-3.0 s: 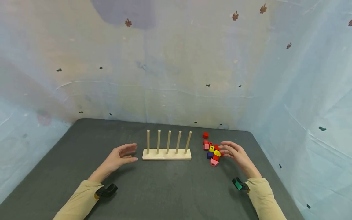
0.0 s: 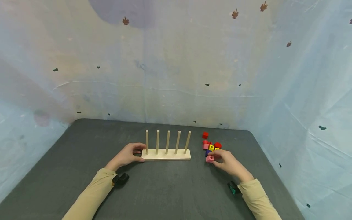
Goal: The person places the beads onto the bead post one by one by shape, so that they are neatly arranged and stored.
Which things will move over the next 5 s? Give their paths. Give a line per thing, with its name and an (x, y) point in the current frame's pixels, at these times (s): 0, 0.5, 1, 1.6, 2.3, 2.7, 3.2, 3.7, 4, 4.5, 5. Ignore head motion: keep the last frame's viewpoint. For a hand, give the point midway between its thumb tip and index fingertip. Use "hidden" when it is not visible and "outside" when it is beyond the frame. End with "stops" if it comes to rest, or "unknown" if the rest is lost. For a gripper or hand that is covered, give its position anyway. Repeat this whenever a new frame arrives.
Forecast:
pink trapezoid bead: (210, 159) (202, 138) (171, 129) (150, 128) (150, 130) (150, 131) (150, 139) (150, 147) (150, 151) stops
right hand: (208, 160) (201, 140) (170, 129) (148, 127) (148, 130) (148, 131) (150, 137) (149, 148) (150, 151) (151, 152) (159, 156)

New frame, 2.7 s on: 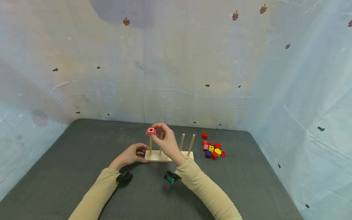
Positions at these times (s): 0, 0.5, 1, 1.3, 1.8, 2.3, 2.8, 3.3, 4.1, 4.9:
pink trapezoid bead: (151, 131) (150, 139) (150, 148) (150, 152) stops
right hand: (148, 132) (150, 138) (149, 148) (149, 152) (150, 152) (159, 157) (186, 155) (202, 142) (203, 146) (204, 148)

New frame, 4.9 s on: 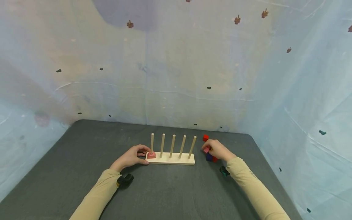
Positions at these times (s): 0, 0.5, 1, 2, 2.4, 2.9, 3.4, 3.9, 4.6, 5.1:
pink trapezoid bead: (206, 150) (206, 148) (206, 137) (172, 123) (158, 127) (152, 132) (153, 136) (152, 146) (151, 152) (152, 152)
right hand: (205, 150) (203, 149) (205, 137) (171, 124) (157, 128) (151, 132) (151, 136) (150, 147) (151, 153) (156, 155)

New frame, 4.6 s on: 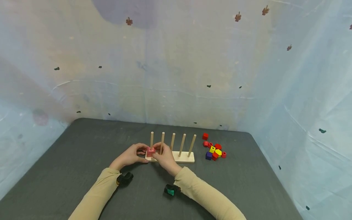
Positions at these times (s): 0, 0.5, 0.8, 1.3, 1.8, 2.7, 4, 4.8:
purple cube bead: (209, 156) (209, 156) (209, 156) (209, 156) (209, 156) (208, 155) (209, 137) (183, 123)
right hand: (150, 151) (156, 153) (164, 157) (189, 160) (207, 156) (205, 154) (206, 138) (182, 125)

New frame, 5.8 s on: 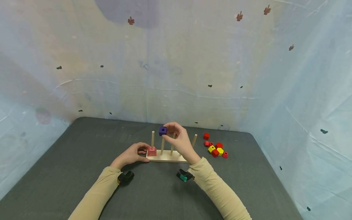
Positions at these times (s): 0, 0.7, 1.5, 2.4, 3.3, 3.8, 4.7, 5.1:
purple cube bead: (163, 131) (164, 132) (162, 143) (162, 151) stops
right hand: (161, 132) (162, 132) (161, 143) (161, 151) (161, 152) (168, 154) (204, 151) (212, 149)

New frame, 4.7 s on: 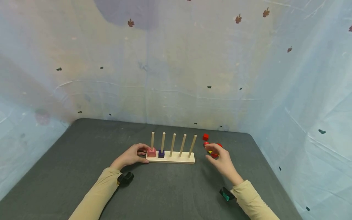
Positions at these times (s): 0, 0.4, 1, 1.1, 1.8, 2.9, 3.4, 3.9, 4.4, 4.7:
red cube bead: (215, 155) (215, 155) (215, 154) (215, 154) (214, 156) (211, 154) (209, 138) (195, 126) (178, 128) (174, 130)
right hand: (203, 152) (212, 150) (213, 153) (213, 153) (211, 156) (209, 154) (207, 138) (195, 127) (177, 129) (174, 131)

